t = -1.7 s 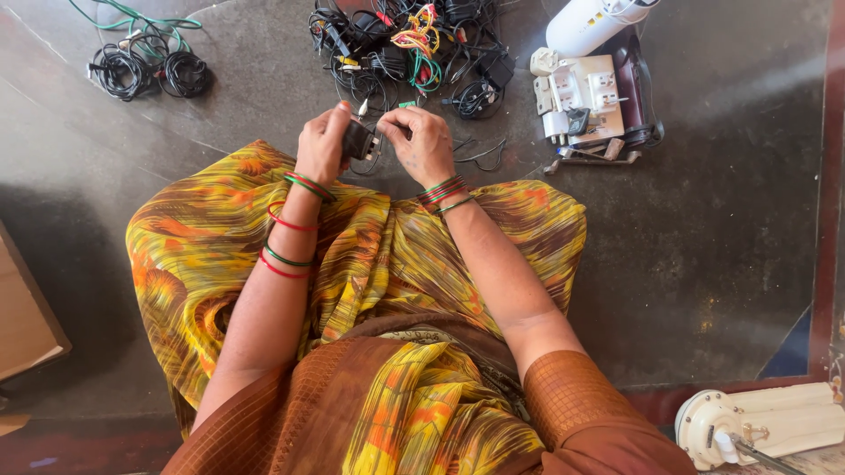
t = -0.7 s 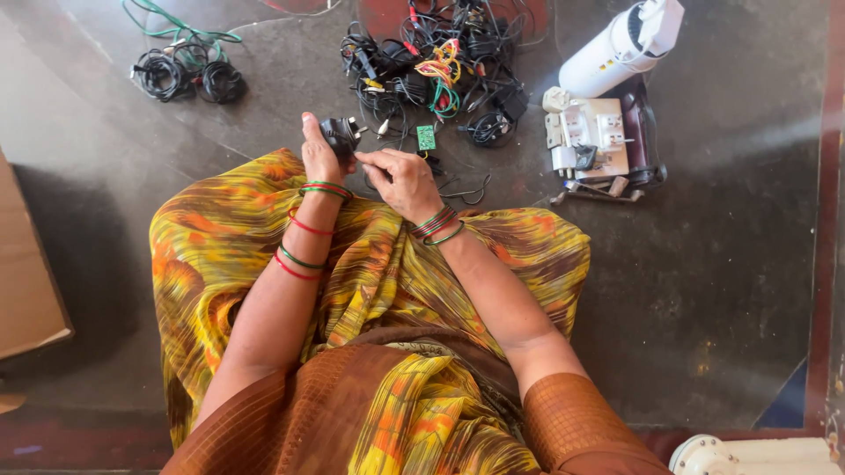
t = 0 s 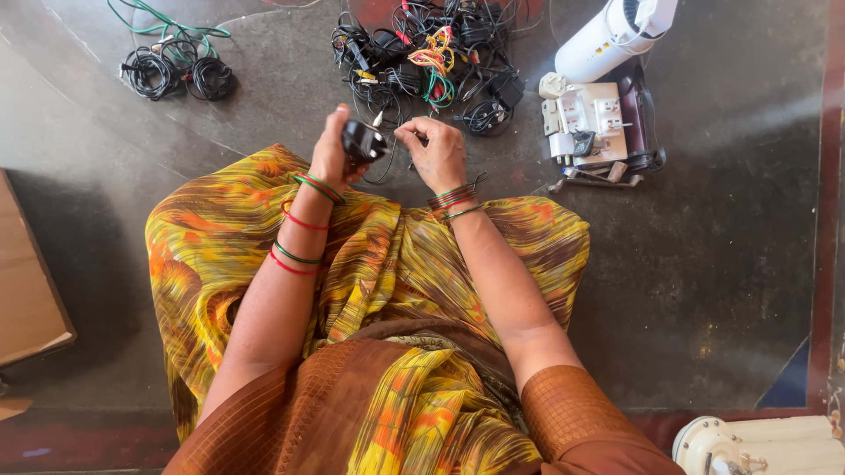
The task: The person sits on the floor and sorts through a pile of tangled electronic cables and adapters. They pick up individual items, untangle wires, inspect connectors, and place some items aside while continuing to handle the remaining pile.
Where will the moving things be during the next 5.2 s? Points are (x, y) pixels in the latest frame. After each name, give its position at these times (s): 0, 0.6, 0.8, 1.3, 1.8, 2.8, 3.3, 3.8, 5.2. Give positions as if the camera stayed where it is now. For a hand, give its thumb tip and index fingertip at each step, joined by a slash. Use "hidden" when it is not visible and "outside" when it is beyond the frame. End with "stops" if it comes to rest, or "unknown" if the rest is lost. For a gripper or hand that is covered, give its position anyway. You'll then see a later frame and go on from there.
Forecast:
black plug-in power adapter with cord: (362, 141) (363, 143) (350, 134) (328, 125) (351, 132) (372, 151) (364, 141) (339, 128) (360, 129)
left hand: (339, 106)/(367, 143) (360, 120)/(348, 133) (326, 108)/(340, 127) (290, 109)/(335, 119) (318, 104)/(361, 131) (354, 116)/(376, 148) (349, 113)/(341, 131) (301, 110)/(343, 123) (342, 109)/(365, 117)
right hand: (397, 130)/(402, 132) (382, 143)/(384, 144) (371, 153)/(370, 148) (369, 156)/(370, 154) (398, 129)/(397, 132) (406, 135)/(410, 133) (384, 149)/(381, 144) (371, 158)/(370, 154) (392, 142)/(390, 131)

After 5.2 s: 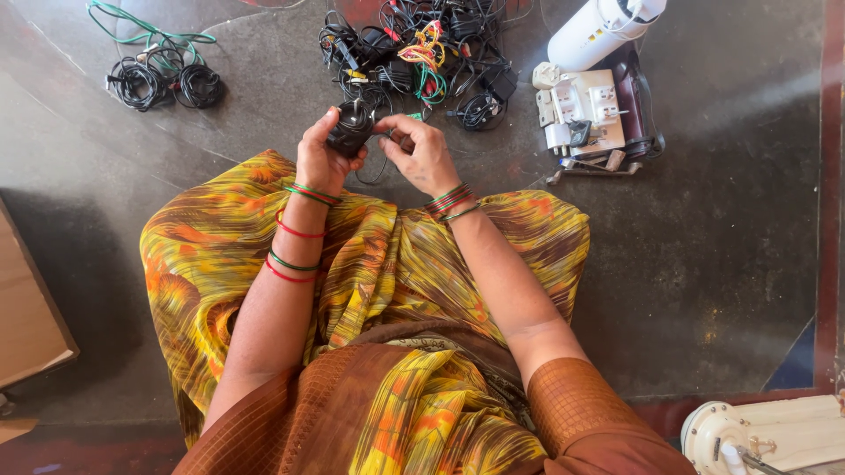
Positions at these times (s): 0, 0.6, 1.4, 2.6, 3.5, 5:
black plug-in power adapter with cord: (350, 129) (366, 139) (320, 128) (320, 168) (372, 199) (347, 188)
left hand: (330, 110)/(354, 117) (353, 122)/(376, 112) (296, 115)/(296, 104) (297, 163)/(305, 137) (354, 173)/(375, 181) (322, 158)/(340, 169)
right hand: (383, 141)/(380, 130) (390, 127)/(387, 123) (667, 100)/(648, 102) (394, 182)/(390, 196) (403, 168)/(403, 172) (369, 224)/(363, 215)

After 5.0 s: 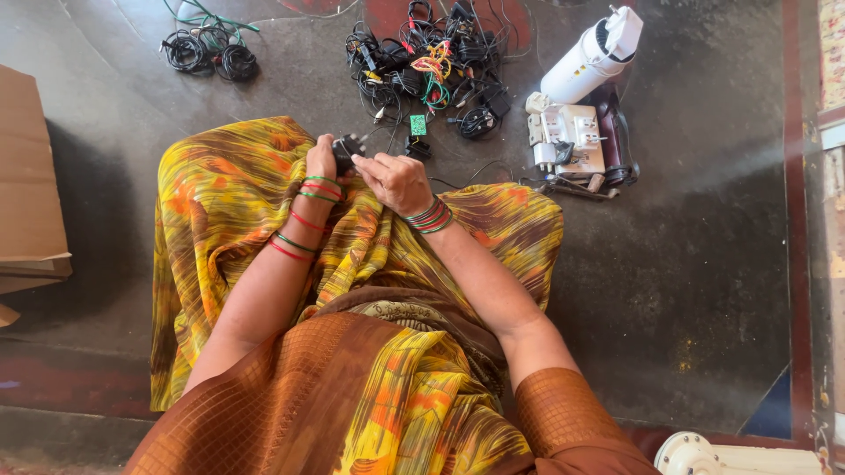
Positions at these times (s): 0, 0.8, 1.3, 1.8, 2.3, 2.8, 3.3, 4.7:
black plug-in power adapter with cord: (346, 152) (346, 146) (365, 159) (375, 161) (356, 153) (341, 142) (343, 143) (350, 146)
left hand: (328, 136)/(342, 148) (335, 134)/(355, 139) (353, 141)/(368, 146) (361, 140)/(364, 147) (336, 134)/(342, 140) (323, 131)/(337, 136) (331, 133)/(349, 136) (336, 128)/(354, 132)
right hand: (361, 168)/(356, 157) (380, 149)/(382, 146) (393, 137)/(398, 136) (383, 150)/(389, 150) (369, 159)/(368, 153) (363, 163)/(362, 157) (372, 151)/(374, 147) (389, 136)/(389, 134)

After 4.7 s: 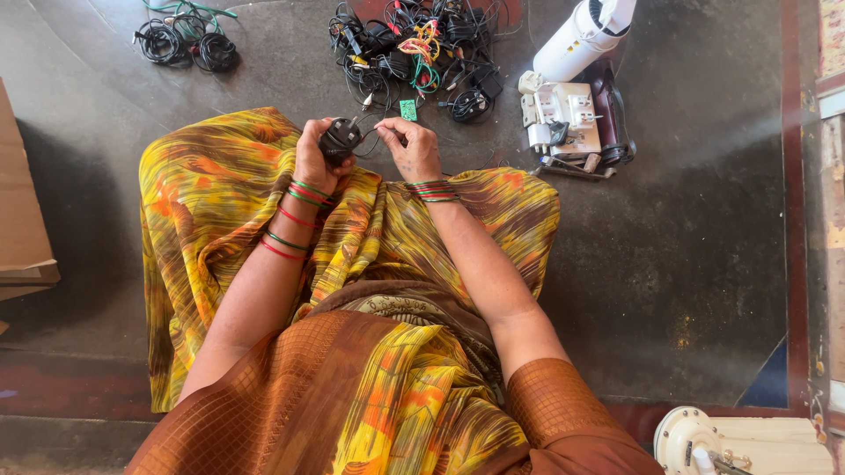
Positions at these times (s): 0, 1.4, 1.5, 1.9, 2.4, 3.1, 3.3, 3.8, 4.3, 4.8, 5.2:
black plug-in power adapter with cord: (339, 140) (334, 135) (344, 142) (367, 159) (366, 152) (354, 148) (353, 145) (354, 144) (334, 134) stops
left hand: (324, 122)/(343, 126) (316, 119)/(335, 120) (330, 123)/(345, 126) (365, 141)/(369, 141) (381, 158)/(373, 141) (347, 129)/(349, 123) (347, 128)/(350, 121) (347, 132)/(342, 106) (319, 119)/(326, 111) (314, 115)/(326, 112) (312, 117)/(327, 116)
right hand: (378, 129)/(378, 126) (379, 136)/(381, 136) (382, 131)/(387, 132) (381, 134)/(388, 131) (377, 141)/(384, 139) (368, 149)/(373, 151) (368, 154)/(372, 153) (385, 128)/(381, 124) (397, 133)/(399, 114) (366, 152)/(371, 153) (377, 142)/(378, 140)

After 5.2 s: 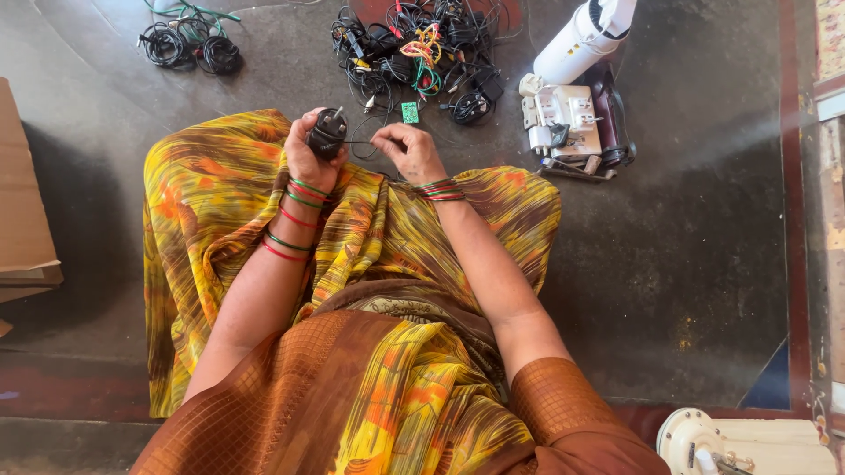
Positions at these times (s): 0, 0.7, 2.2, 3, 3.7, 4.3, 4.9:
black plug-in power adapter with cord: (327, 133) (337, 133) (345, 135) (355, 150) (366, 150) (352, 142) (352, 143)
left hand: (311, 117)/(325, 116) (314, 108)/(330, 119) (327, 119)/(333, 108) (347, 130)/(361, 133) (355, 128)/(354, 131) (337, 122)/(346, 124) (345, 123)/(345, 125)
right hand: (375, 143)/(377, 141) (364, 164)/(366, 149) (375, 150)/(373, 132) (396, 123)/(401, 123) (378, 143)/(377, 137) (367, 148)/(360, 137) (375, 136)/(368, 130)

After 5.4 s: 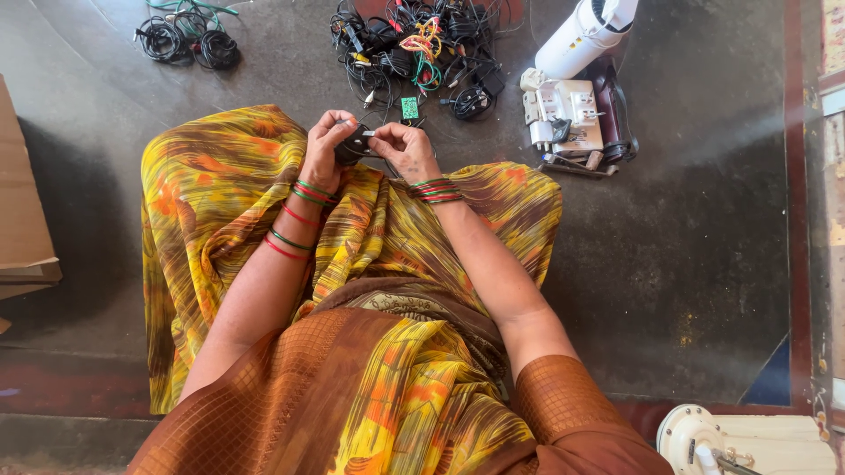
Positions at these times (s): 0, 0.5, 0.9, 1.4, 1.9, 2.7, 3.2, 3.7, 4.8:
black plug-in power adapter with cord: (351, 144) (350, 146) (344, 134) (331, 128) (370, 157) (382, 159) (366, 150) (391, 162) (361, 153)
left hand: (349, 122)/(348, 119) (347, 126)/(349, 124) (329, 112)/(337, 110) (312, 106)/(332, 114) (375, 138)/(377, 132) (385, 139)/(393, 134) (363, 122)/(363, 119) (389, 146)/(395, 143) (362, 134)/(366, 131)
right hand: (371, 143)/(371, 141) (371, 142)/(372, 143) (363, 146)/(364, 136) (378, 135)/(381, 134) (396, 116)/(403, 115) (381, 146)/(380, 141) (375, 162)/(372, 152) (407, 140)/(409, 137) (376, 154)/(373, 144)

